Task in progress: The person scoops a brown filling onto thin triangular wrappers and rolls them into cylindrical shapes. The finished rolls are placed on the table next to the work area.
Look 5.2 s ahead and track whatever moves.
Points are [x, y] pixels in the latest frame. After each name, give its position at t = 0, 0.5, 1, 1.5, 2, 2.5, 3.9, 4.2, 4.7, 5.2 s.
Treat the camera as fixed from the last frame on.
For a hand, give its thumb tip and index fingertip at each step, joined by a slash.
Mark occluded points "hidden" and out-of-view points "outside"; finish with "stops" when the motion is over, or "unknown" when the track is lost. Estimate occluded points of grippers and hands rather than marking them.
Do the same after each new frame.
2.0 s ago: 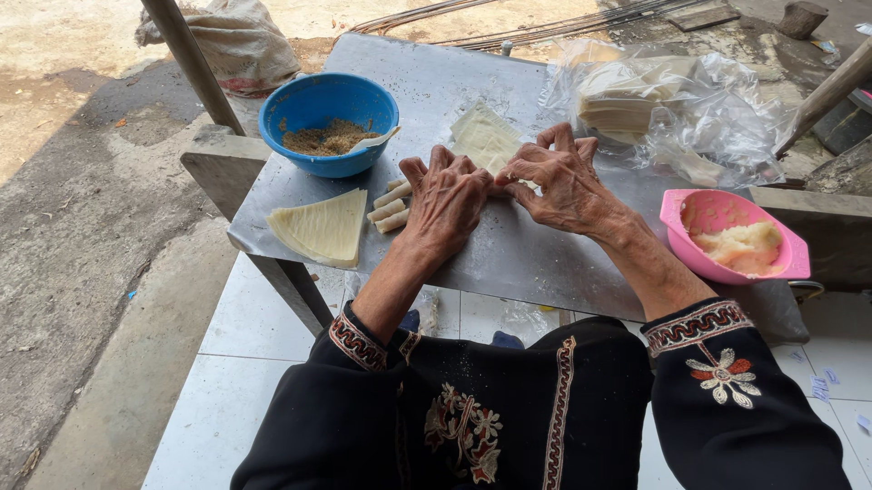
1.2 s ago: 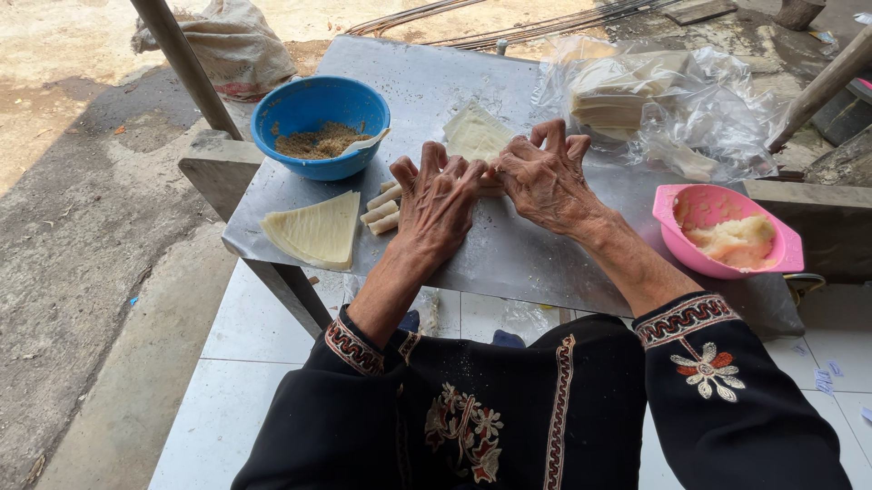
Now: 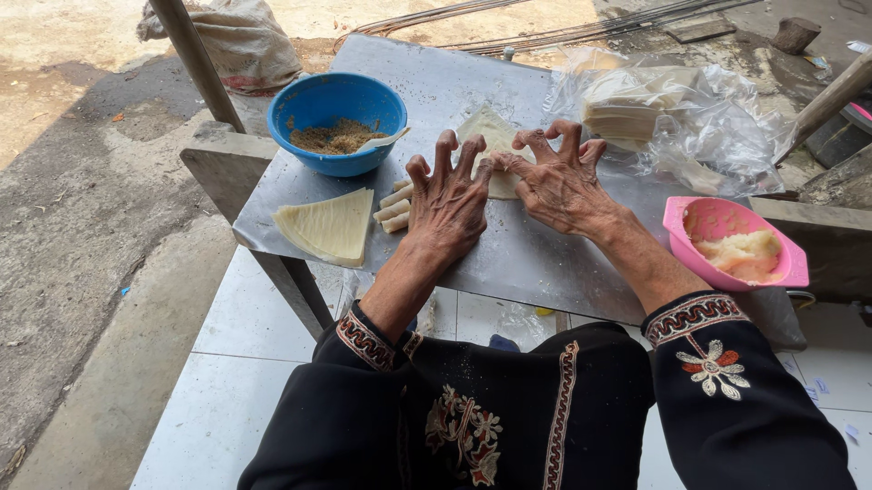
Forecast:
white plastic spoon: [381, 140] [381, 140] [381, 140] [381, 140] [372, 150] [373, 136] [537, 165] [548, 161] [542, 161] [379, 143]
pale spring roll wrapper: [489, 162] [489, 155] [495, 136] [411, 177] [402, 185] stops
left hand: [466, 206]/[484, 161] [468, 208]/[482, 154] [458, 170]/[472, 121] [339, 190]/[294, 168] [286, 200]/[248, 181] [285, 205]/[253, 189] [493, 227]/[448, 192] [497, 228]/[452, 195] [497, 229]/[458, 187] [499, 227]/[472, 171]
right hand: [523, 189]/[497, 163] [524, 180]/[501, 150] [495, 145]/[500, 137] [410, 188]/[406, 175] [366, 159]/[365, 142] [386, 113]/[382, 126] [575, 147]/[565, 154] [580, 142]/[579, 145] [560, 158]/[564, 153] [372, 137]/[369, 106]

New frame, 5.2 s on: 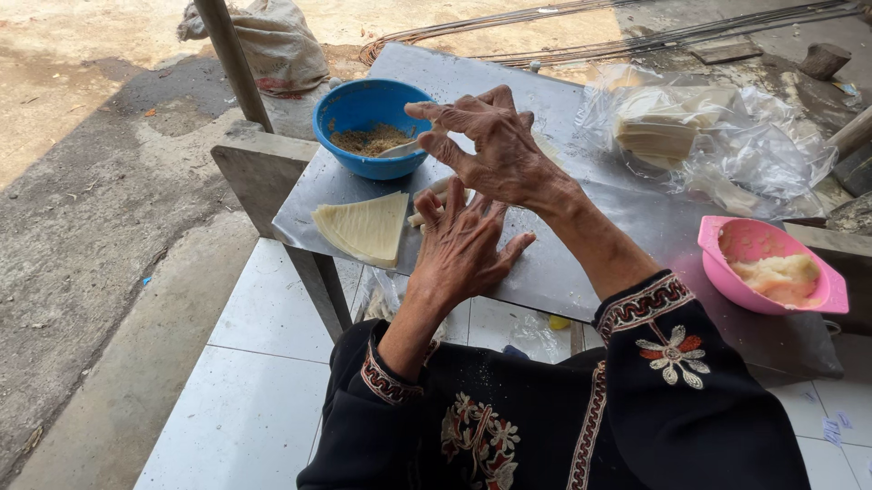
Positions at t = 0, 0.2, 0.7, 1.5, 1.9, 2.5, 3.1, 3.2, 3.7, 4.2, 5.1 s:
pale spring roll wrapper: [534, 179] [534, 179] [534, 179] [539, 176] [536, 172] [542, 172] [538, 171] [538, 170] [536, 167] [537, 162] [544, 163]
left hand: [535, 238]/[511, 181] [533, 242]/[510, 191] [536, 248]/[515, 201] [521, 221]/[542, 165] [511, 206]/[549, 152] [536, 213]/[542, 159] [521, 198]/[526, 190] [526, 194]/[526, 185] [529, 194]/[531, 193] [528, 194]/[528, 192] [536, 193]/[539, 183]
right hand: [423, 142]/[420, 111] [491, 136]/[479, 115] [572, 203]/[581, 196] [553, 208]/[548, 197] [545, 215]/[540, 199] [551, 204]/[549, 194] [542, 196]/[539, 190] [542, 198]/[541, 189] [544, 200]/[541, 192] [547, 196]/[541, 187] [554, 192]/[552, 186]

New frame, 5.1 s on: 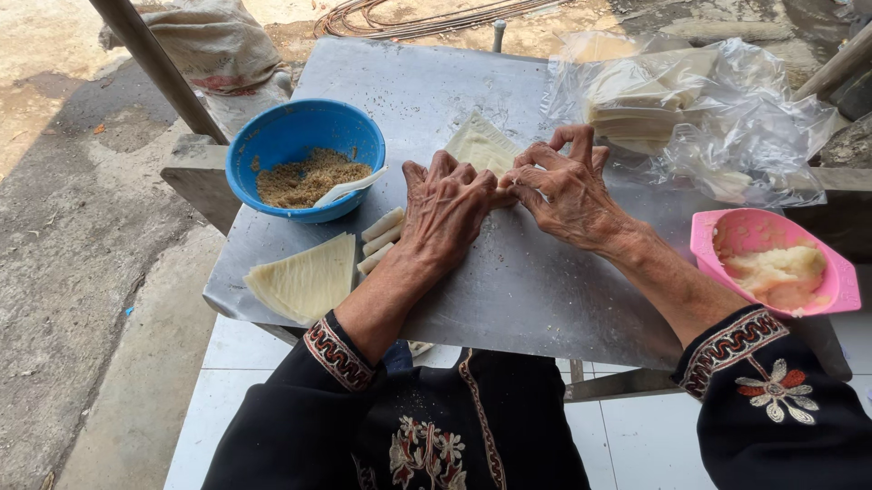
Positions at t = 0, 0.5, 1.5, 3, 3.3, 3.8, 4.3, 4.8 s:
white plastic spoon: [350, 186] [350, 186] [350, 186] [350, 186] [350, 186] [350, 186] [328, 197] [322, 190]
pale spring roll wrapper: [492, 166] [494, 164] [491, 170] [503, 142] [487, 134] [414, 192] [384, 192] [384, 192]
left hand: [489, 201]/[492, 188] [479, 202]/[492, 176] [466, 210]/[484, 174] [459, 160]/[481, 101] [444, 212]/[350, 197] [274, 265]/[179, 259] [272, 270]/[213, 236] [234, 271]/[176, 238]
right hand: [511, 195]/[507, 188] [510, 186]/[505, 178] [515, 180]/[501, 172] [516, 149]/[496, 137] [494, 152]/[494, 139] [407, 216]/[400, 193] [349, 211]/[329, 181] [339, 165]/[341, 172]

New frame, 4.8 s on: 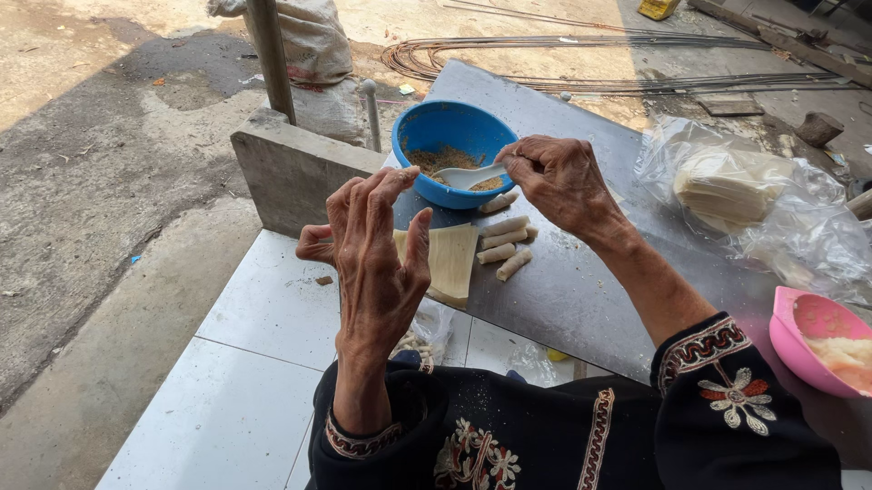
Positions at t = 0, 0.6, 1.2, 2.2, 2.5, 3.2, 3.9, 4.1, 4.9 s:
white plastic spoon: [471, 176] [556, 141] [629, 213] [640, 208] [640, 208] [639, 202] [480, 150] [464, 165] [464, 165]
left hand: [427, 215]/[411, 170] [506, 240]/[507, 195] [581, 268]/[608, 224] [578, 257]/[598, 214] [536, 243]/[544, 206] [515, 247]/[519, 210] [483, 239]/[468, 201] [531, 258]/[531, 214] [580, 232]/[554, 224]
right hand: [510, 157]/[502, 164] [620, 138]/[603, 145] [686, 214]/[676, 210] [695, 210]/[689, 204] [693, 213]/[688, 204] [695, 210]/[685, 206] [531, 144]/[522, 137] [512, 165]/[503, 119] [635, 219]/[634, 218]

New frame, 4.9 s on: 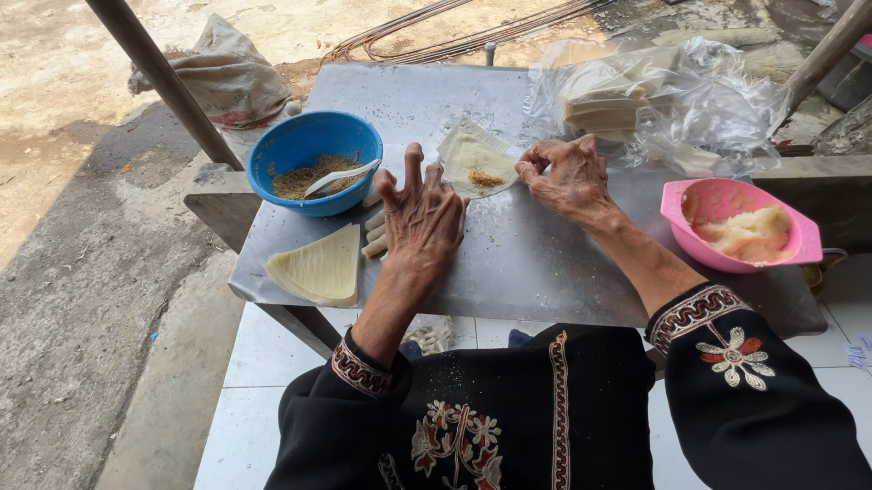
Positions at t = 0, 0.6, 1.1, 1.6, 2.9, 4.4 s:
left hand: [464, 203]/[439, 204] [466, 194]/[463, 187] [480, 191]/[481, 176] [474, 192]/[473, 189] [470, 184]/[477, 178] [470, 180]/[478, 170]
right hand: [521, 170]/[524, 167] [499, 186]/[497, 179] [504, 196]/[493, 172] [506, 202]/[491, 177] [498, 177]/[490, 175] [494, 167]/[487, 164]

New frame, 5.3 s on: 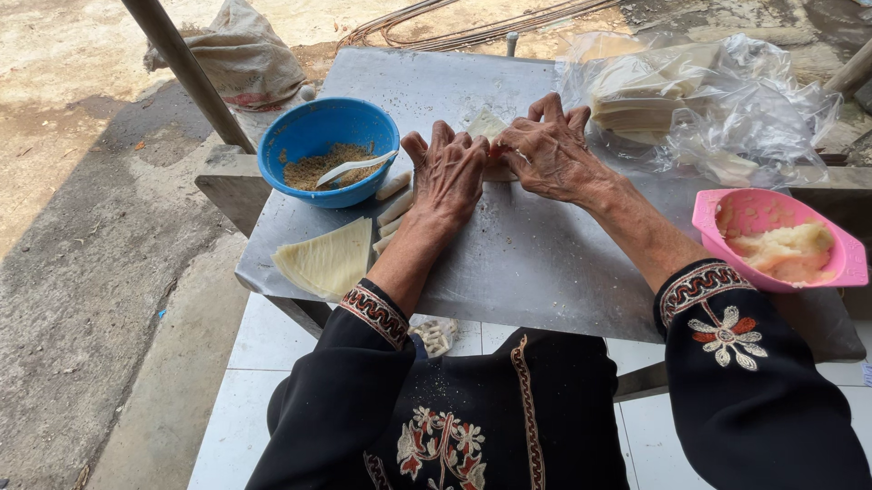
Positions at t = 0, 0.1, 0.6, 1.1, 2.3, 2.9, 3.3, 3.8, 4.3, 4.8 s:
pale spring roll wrapper: [490, 148] [490, 148] [490, 145] [490, 145] [485, 132] [481, 121] [473, 119] [494, 102] [425, 166] [364, 203]
left hand: [473, 167]/[480, 156] [476, 167]/[481, 160] [467, 172]/[477, 161] [463, 185]/[476, 155] [461, 161]/[456, 114] [328, 292]/[291, 274] [517, 243]/[490, 189] [536, 207]/[490, 158] [534, 215]/[496, 194] [515, 207]/[489, 148]
right hand: [501, 161]/[495, 155] [506, 161]/[496, 155] [500, 159]/[495, 154] [497, 149]/[492, 142] [516, 152]/[487, 130] [484, 136]/[482, 117] [479, 128]/[484, 117] [489, 104]/[505, 104] [441, 172]/[434, 160] [386, 175]/[382, 159]

